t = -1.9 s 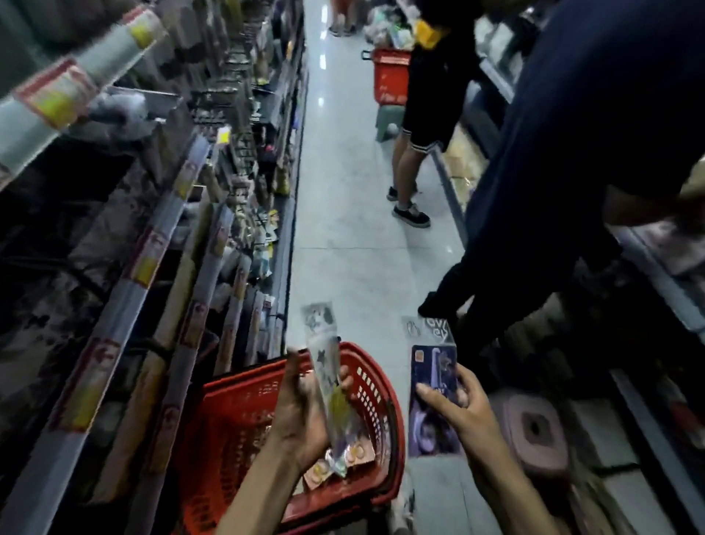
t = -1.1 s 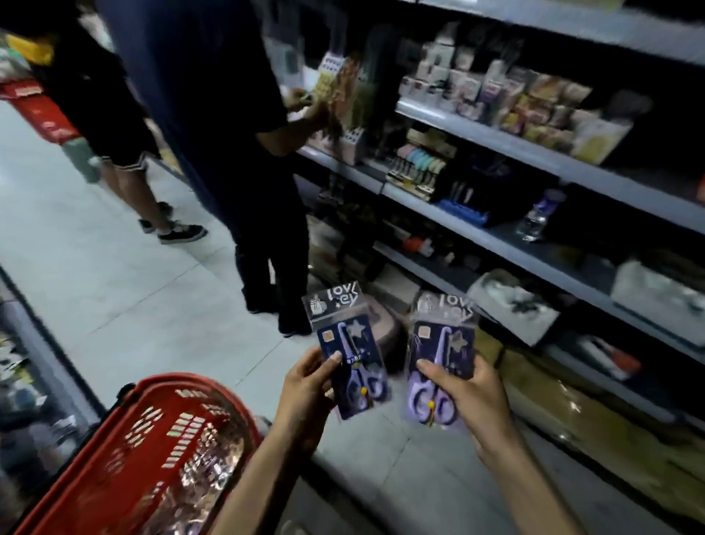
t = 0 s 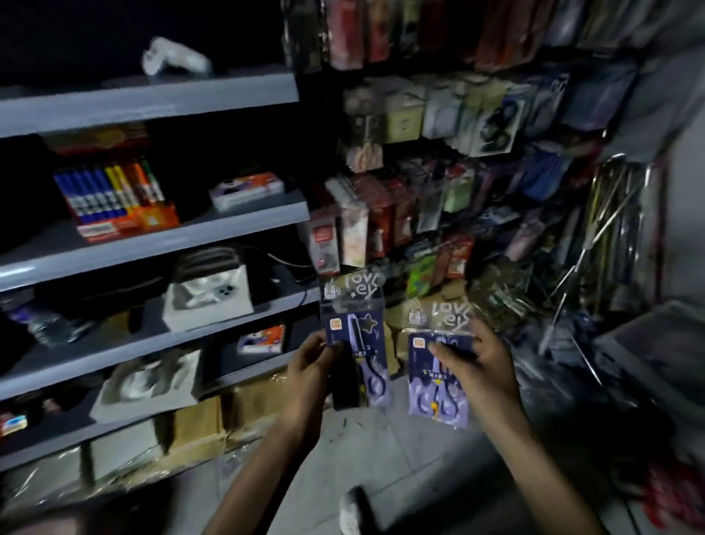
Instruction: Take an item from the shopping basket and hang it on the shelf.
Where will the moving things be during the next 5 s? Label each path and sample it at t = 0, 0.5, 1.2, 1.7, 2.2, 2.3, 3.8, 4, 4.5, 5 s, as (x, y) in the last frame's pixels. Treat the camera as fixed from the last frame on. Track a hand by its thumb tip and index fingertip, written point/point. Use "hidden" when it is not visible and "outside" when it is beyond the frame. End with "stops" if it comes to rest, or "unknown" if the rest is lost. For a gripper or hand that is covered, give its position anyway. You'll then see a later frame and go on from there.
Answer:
purple scissors pack: (356, 344) (403, 231) (459, 186) (435, 159) (421, 158) (418, 159) (389, 134) stops
purple scissors pack: (438, 366) (469, 278) (491, 206) (460, 184) (439, 178) (436, 178) (408, 157) (407, 158) (409, 164) (412, 165)
clear plastic price tag holder: hidden (371, 112) (371, 112) (371, 112) (371, 112) (371, 112) (374, 89) (376, 89) (382, 104) (382, 109)
left hand: (339, 350)/(350, 342) (387, 245)/(395, 241) (430, 210)/(434, 202) (410, 165)/(412, 166) (387, 133)/(379, 129) (381, 126)/(374, 120) (380, 128)/(377, 92) (381, 130)/(375, 92) (382, 134)/(376, 102) (382, 158)/(383, 150)
right hand: (434, 348)/(439, 329) (455, 230)/(456, 246) (460, 177)/(461, 177) (433, 155)/(432, 153) (420, 140)/(416, 141) (418, 139)/(415, 140) (396, 117)/(393, 119) (393, 113)/(392, 117) (392, 117)/(392, 118) (390, 118)/(387, 126)

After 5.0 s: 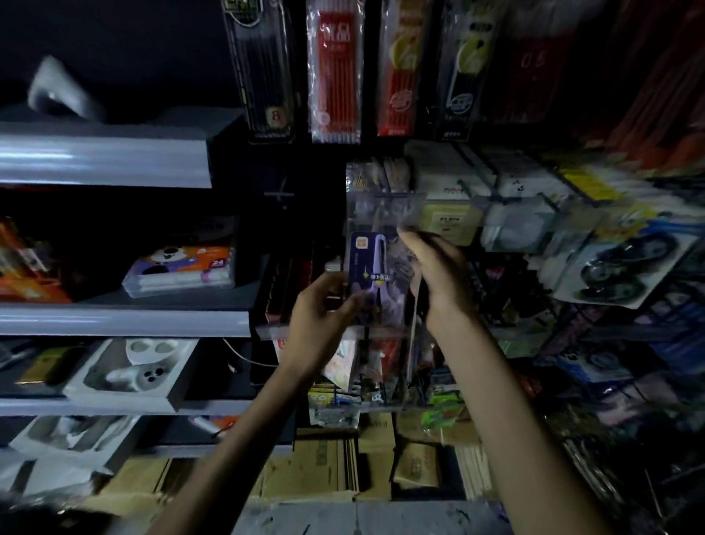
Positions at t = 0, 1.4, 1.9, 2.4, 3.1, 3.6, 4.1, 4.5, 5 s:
purple scissors pack: (377, 265) (378, 242) (377, 238) (373, 239) (378, 234) (378, 234) (378, 234) (378, 234) hidden
purple scissors pack: (415, 314) (402, 352) (398, 339) (400, 337) (418, 331) (392, 345) (394, 320) (411, 308) (389, 267)
clear plastic price tag holder: (384, 208) (384, 208) (384, 208) (384, 208) (384, 208) (384, 208) (384, 208) (384, 208) (387, 183)
left hand: (363, 290)/(364, 281) (347, 284)/(350, 249) (355, 289)/(357, 242) (354, 280)/(349, 243) (360, 285)/(354, 272) (377, 316)/(388, 320) (359, 270)/(357, 253) (356, 227)/(365, 229) (354, 209)/(364, 180)
right hand: (395, 227)/(394, 234) (386, 280)/(400, 250) (383, 274)/(397, 242) (382, 272)/(398, 244) (421, 274)/(421, 294) (412, 260)/(402, 284) (402, 292)/(402, 293) (417, 275)/(415, 273) (406, 232)/(403, 233)

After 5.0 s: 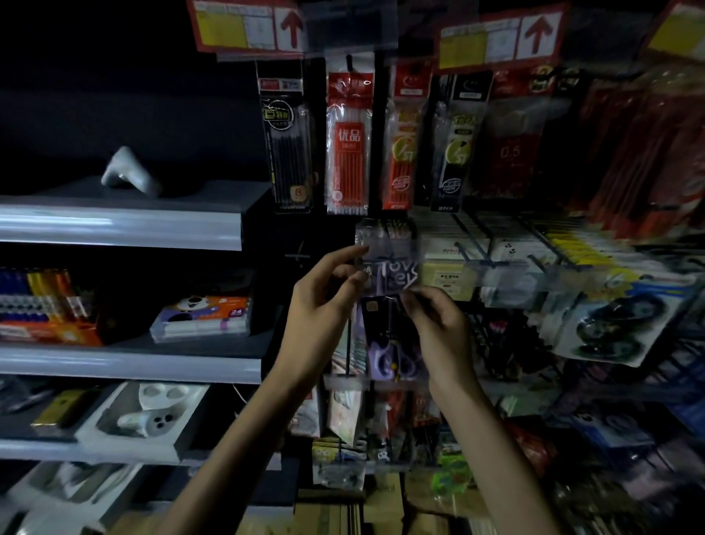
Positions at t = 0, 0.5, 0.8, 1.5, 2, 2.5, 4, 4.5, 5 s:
purple scissors pack: (392, 322) (393, 316) (395, 316) (387, 318) (384, 318) (384, 315) (380, 299) (382, 299) (382, 292)
clear plastic price tag holder: (390, 249) (392, 251) (392, 254) (389, 260) (386, 272) stops
left hand: (361, 272)/(370, 248) (366, 285)/(368, 249) (366, 287)/(367, 250) (359, 295)/(360, 255) (364, 324)/(356, 305) (365, 336)/(356, 329) (364, 334)/(367, 298) (363, 309)/(355, 295) (368, 296)/(357, 301)
right hand: (407, 290)/(405, 291) (408, 278)/(403, 280) (407, 274)/(403, 279) (404, 275)/(401, 277) (406, 281)/(402, 293) (409, 338)/(415, 314) (383, 328)/(404, 296) (397, 308)/(415, 294) (394, 300)/(406, 298)

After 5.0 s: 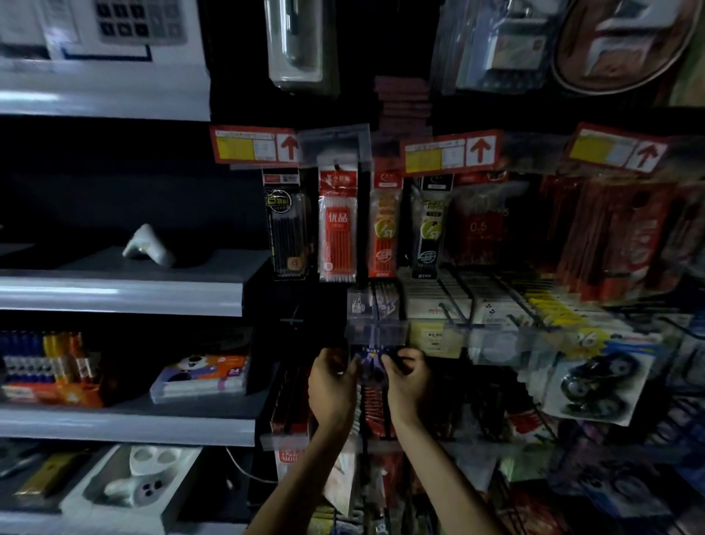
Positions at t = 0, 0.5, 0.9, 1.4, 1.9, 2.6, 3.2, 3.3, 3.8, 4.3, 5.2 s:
left hand: (359, 355)/(349, 360) (357, 353)/(347, 356) (365, 368)/(348, 373) (370, 455)/(366, 441) outside unknown
right hand: (385, 359)/(396, 356) (383, 356)/(394, 356) (390, 370)/(402, 365) (395, 436)/(398, 420) outside unknown

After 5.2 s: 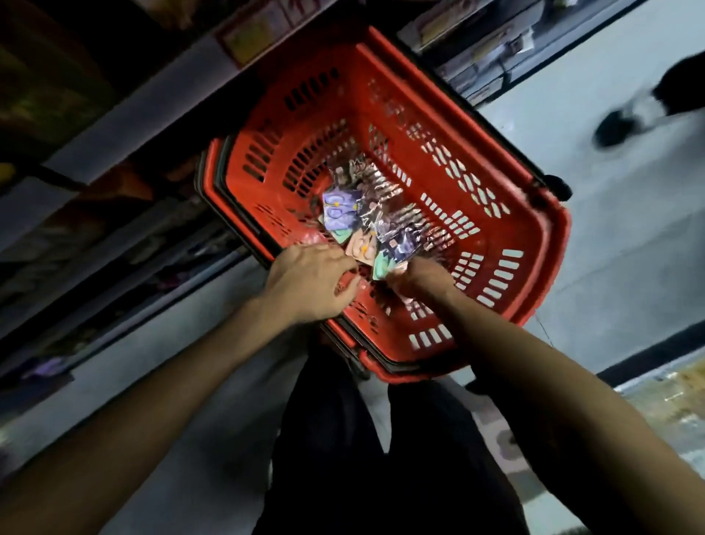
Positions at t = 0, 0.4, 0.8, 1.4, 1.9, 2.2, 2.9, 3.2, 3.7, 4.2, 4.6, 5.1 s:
pink scissors pack: (405, 270) (401, 269) (397, 268) (406, 188) (407, 216) (445, 235) (459, 221) (458, 218) (449, 218) (543, 235) outside outside
purple scissors pack: (343, 201) (343, 201) (343, 201) (343, 201) (343, 201) (343, 201) (350, 207) (355, 203) (385, 200) (473, 208) (701, 191) (656, 132)
left hand: (364, 271)/(359, 259) (349, 271)/(347, 266) (351, 270)/(348, 267) (361, 202)/(331, 193) (397, 216)/(398, 210) (407, 217)/(409, 220) (387, 226)/(363, 201) (377, 219)/(374, 220) (364, 193)/(369, 186) (438, 180)/(459, 189) outside (676, 169)/(617, 136)
right hand: (391, 277)/(407, 285) (378, 277)/(377, 264) (401, 266)/(395, 258) (429, 229)/(439, 217) (435, 232)/(444, 219) (441, 237)/(450, 224) (462, 249)/(472, 240) (462, 246)/(472, 243) (453, 246)/(466, 243) (546, 245)/(539, 229) outside outside

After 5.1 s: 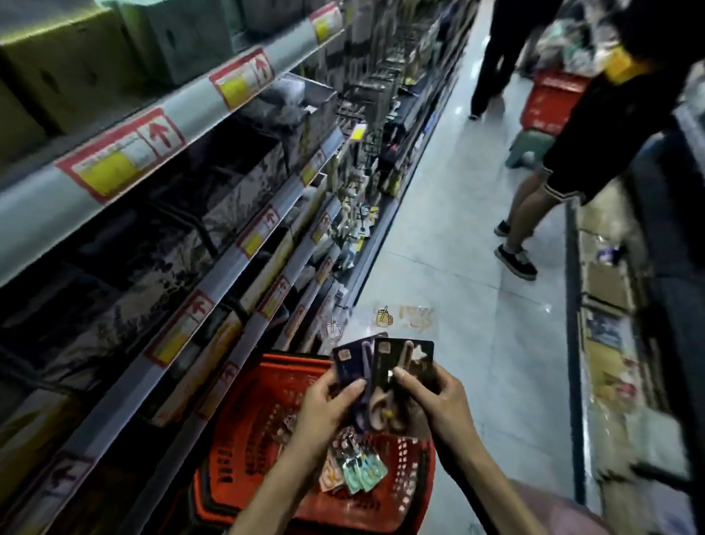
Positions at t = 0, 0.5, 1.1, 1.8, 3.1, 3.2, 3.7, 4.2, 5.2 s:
pink scissors pack: (400, 373) outside hidden hidden hidden hidden hidden hidden hidden
purple scissors pack: (359, 373) (451, 458) hidden hidden hidden hidden hidden hidden hidden
left hand: (366, 380)/(362, 368) (430, 448)/(438, 439) outside unknown
right hand: (394, 372)/(397, 373) outside unknown

